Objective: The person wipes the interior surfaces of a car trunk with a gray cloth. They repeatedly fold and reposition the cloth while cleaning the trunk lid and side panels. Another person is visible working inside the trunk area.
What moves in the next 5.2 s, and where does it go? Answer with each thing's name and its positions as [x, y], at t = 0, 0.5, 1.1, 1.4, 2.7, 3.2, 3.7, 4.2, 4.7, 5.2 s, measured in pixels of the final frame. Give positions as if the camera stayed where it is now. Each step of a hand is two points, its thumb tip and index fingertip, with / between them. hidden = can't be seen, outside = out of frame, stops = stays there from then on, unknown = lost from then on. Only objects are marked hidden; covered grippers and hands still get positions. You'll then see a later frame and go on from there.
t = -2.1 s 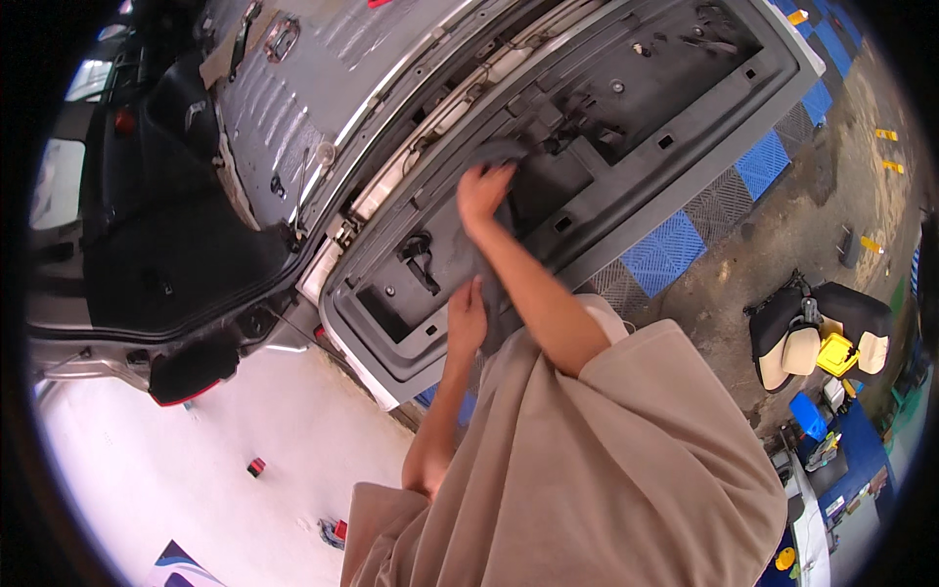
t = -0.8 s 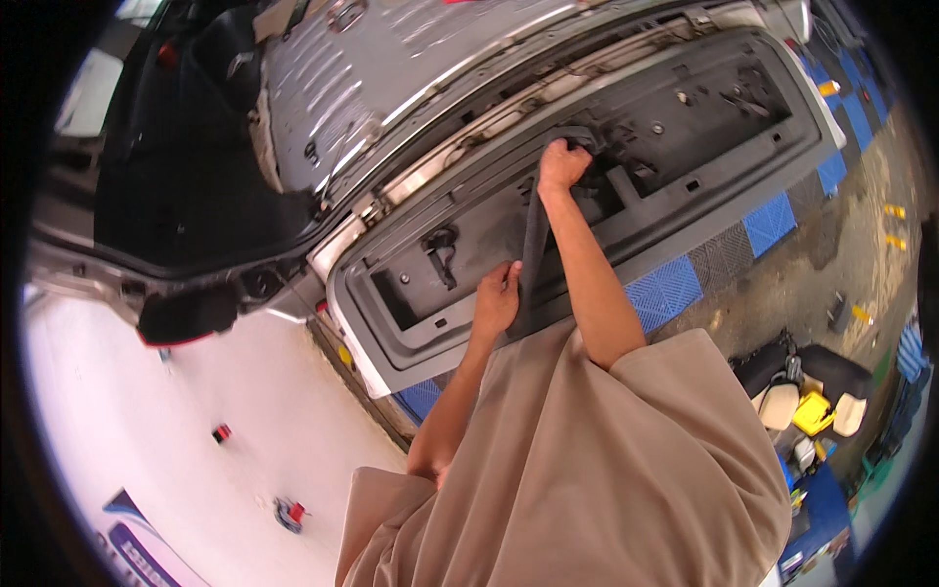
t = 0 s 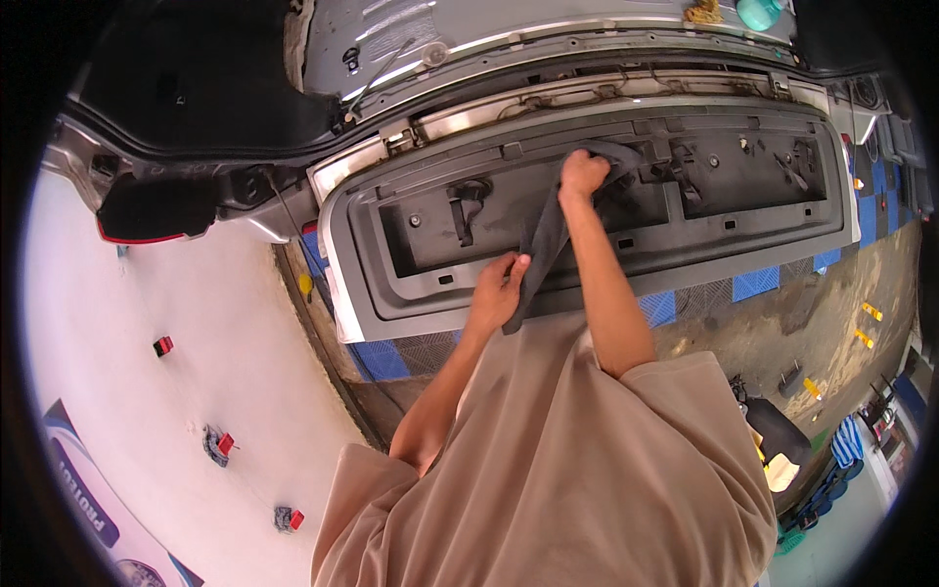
gray cloth: [552, 223] [481, 227] [453, 240] [444, 251] [458, 242] [443, 239] [496, 211] [466, 226] stops
left hand: [522, 256]/[514, 271] [436, 282]/[435, 300] [423, 300]/[428, 313] [430, 296]/[433, 308] [415, 302]/[417, 308] [438, 296]/[439, 307] [535, 307]/[519, 302] [488, 284]/[477, 293] [500, 288]/[487, 296] [496, 288]/[484, 297]
right hand: [582, 151]/[584, 154] [442, 188]/[444, 195] [433, 195]/[447, 196] [449, 186]/[454, 184] [442, 233]/[449, 226] [409, 217]/[419, 220] [491, 167]/[492, 159] [442, 190]/[450, 188] stops

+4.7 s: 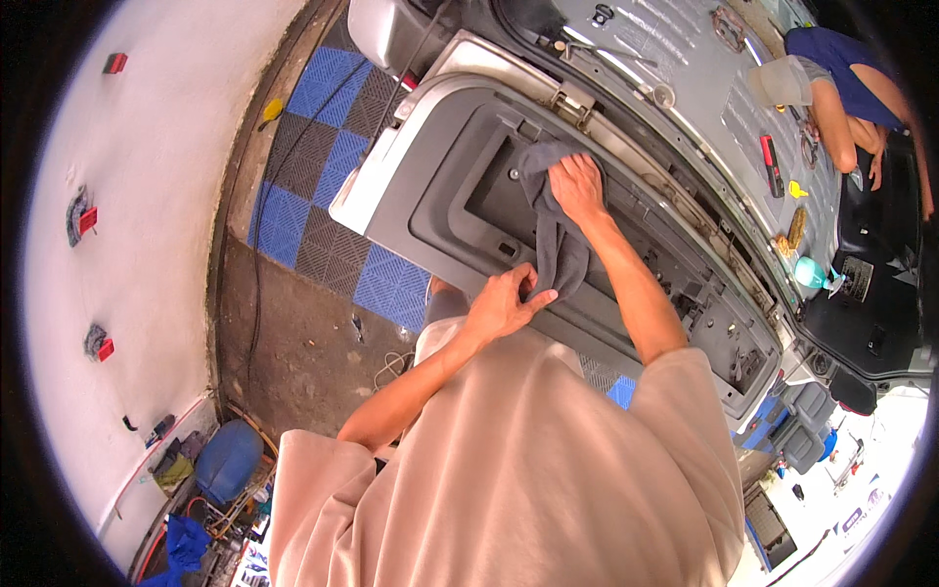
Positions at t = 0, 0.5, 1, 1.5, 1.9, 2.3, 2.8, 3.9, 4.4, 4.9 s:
gray cloth: [555, 217] [559, 220] [548, 211] [533, 204] [538, 204] [539, 202] [522, 212] [519, 205] [520, 211] [573, 227]
left hand: [556, 298]/[528, 291] [553, 295]/[525, 290] [545, 289]/[516, 284] [535, 280]/[507, 279] [535, 294]/[508, 288] [513, 286]/[488, 277] [481, 274]/[461, 260] [470, 255]/[453, 241] [479, 258]/[469, 242] [538, 292]/[530, 272]
right hand: [556, 176]/[562, 179] [558, 174]/[562, 177] [543, 164]/[548, 165] [521, 159]/[525, 157] [497, 174]/[502, 172] [496, 167]/[501, 165] [536, 180]/[539, 179] [530, 180]/[540, 179] [528, 179]/[534, 179] [605, 222]/[614, 223]

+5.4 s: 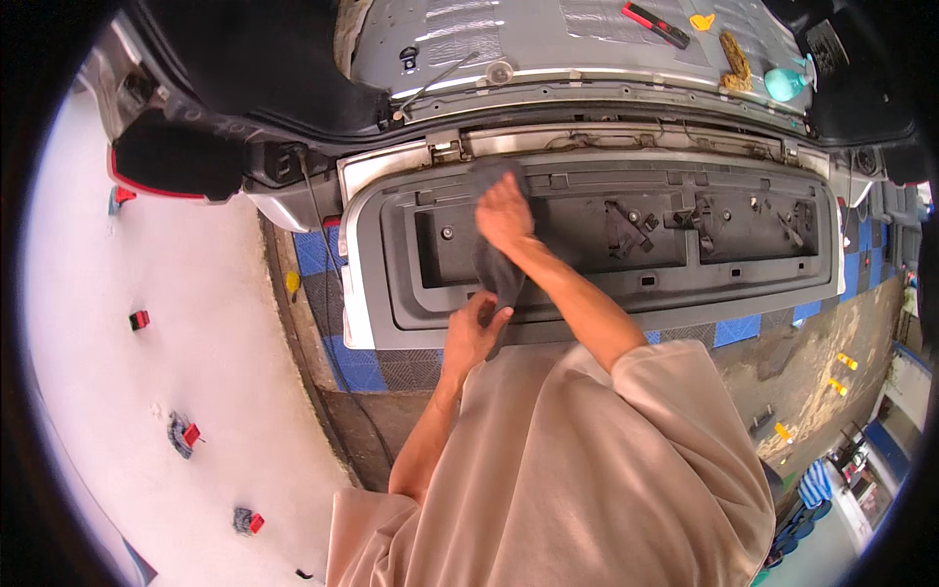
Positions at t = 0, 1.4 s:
gray cloth: [499, 242] [475, 191]
left hand: [510, 310]/[492, 303] [444, 326]/[434, 311]
right hand: [484, 207]/[489, 204] [570, 166]/[519, 138]

